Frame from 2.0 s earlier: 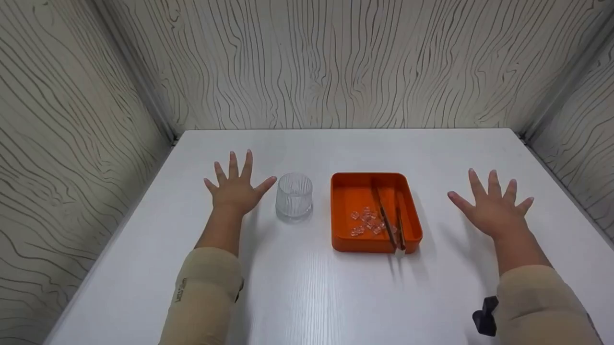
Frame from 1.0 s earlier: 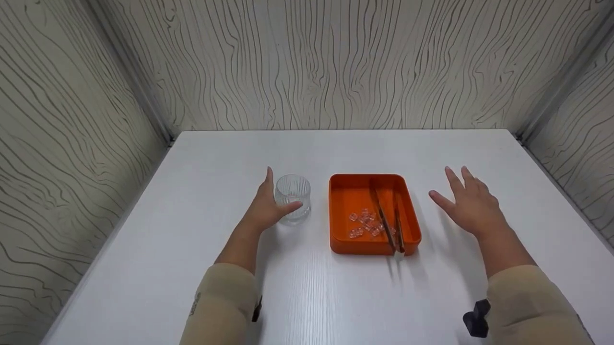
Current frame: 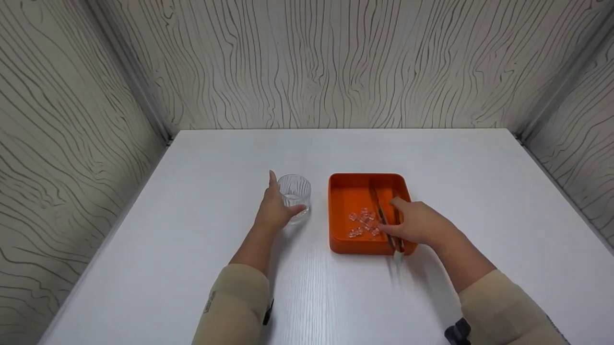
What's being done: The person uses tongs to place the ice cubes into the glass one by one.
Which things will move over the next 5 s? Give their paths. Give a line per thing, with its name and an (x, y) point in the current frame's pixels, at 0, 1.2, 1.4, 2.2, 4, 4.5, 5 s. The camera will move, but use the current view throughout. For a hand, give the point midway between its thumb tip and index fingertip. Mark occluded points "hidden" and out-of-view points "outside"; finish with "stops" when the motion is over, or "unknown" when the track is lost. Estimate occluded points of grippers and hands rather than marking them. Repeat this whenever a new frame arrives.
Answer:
clear ribbed glass: (294, 197) (290, 208) (291, 215) (319, 256) (335, 241) stops
metal tongs: (389, 217) (390, 216) (389, 216) (391, 216) hidden (409, 184) (411, 178)
orange square tray: (372, 213) (372, 213) (372, 213) (372, 213) hidden (383, 202) (383, 202)
left hand: (295, 198) (297, 211) (297, 219) (327, 257) (343, 244) stops

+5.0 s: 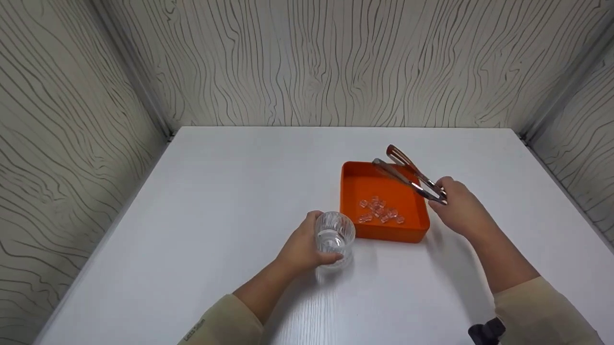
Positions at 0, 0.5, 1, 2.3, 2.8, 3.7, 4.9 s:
metal tongs: (413, 177) (412, 180) (418, 187) (396, 203) (396, 204) (393, 201) (391, 199)
right hand: (438, 204) (439, 203) (448, 208) (426, 218) (427, 218) (429, 217) (425, 210)

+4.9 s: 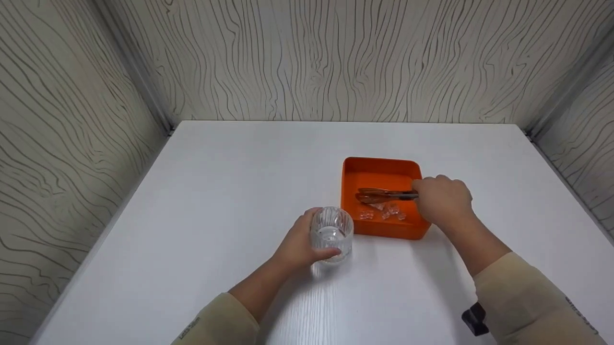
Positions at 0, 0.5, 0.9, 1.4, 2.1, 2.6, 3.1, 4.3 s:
metal tongs: (392, 196) (393, 193) (397, 193) (390, 195) (390, 192) (386, 191) (384, 190) (398, 178)
clear ice cube: hidden hidden hidden hidden (364, 196) (362, 194) (360, 193) (361, 175)
right hand: (427, 207) (428, 204) (432, 206) (426, 206) (426, 202) (422, 201) (420, 198) (432, 194)

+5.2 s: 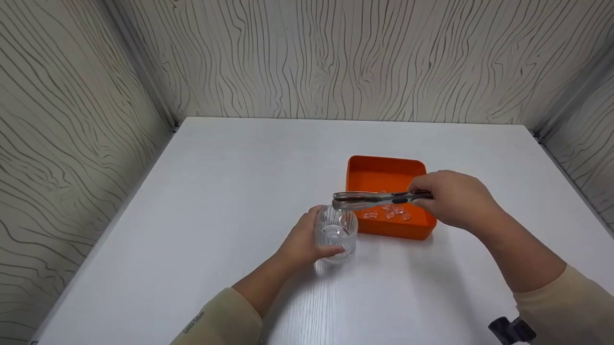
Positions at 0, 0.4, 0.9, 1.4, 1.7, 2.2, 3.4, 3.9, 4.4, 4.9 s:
metal tongs: (383, 199) (378, 205) (377, 209) (377, 209) (379, 205) (386, 199) (419, 184) (414, 187) stops
clear ice cube: (342, 200) (339, 208) (340, 213) (339, 215) hidden hidden hidden hidden hidden hidden
right hand: (422, 213) (417, 218) (417, 221) (416, 222) (419, 220) (425, 214) (450, 204) (447, 207) stops

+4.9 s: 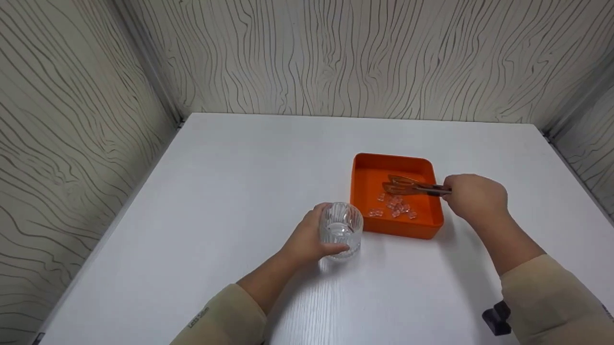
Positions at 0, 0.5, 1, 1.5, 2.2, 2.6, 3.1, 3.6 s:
metal tongs: (420, 188) (420, 189) (417, 189) (419, 190) (421, 182) (410, 182) (398, 187) (385, 205)
clear ice cube: (391, 190) (391, 190) (391, 188) (392, 187) (389, 177) (374, 176) (357, 183) (345, 205)
right hand: (454, 207) (453, 209) (452, 210) (453, 209) (455, 202) (447, 201) (438, 206) (430, 219)

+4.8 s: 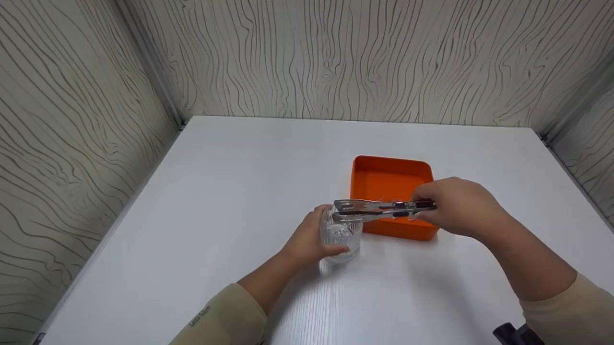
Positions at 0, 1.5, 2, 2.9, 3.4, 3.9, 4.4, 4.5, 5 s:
metal tongs: hidden (420, 191) (416, 191) (408, 197) (406, 195) stops

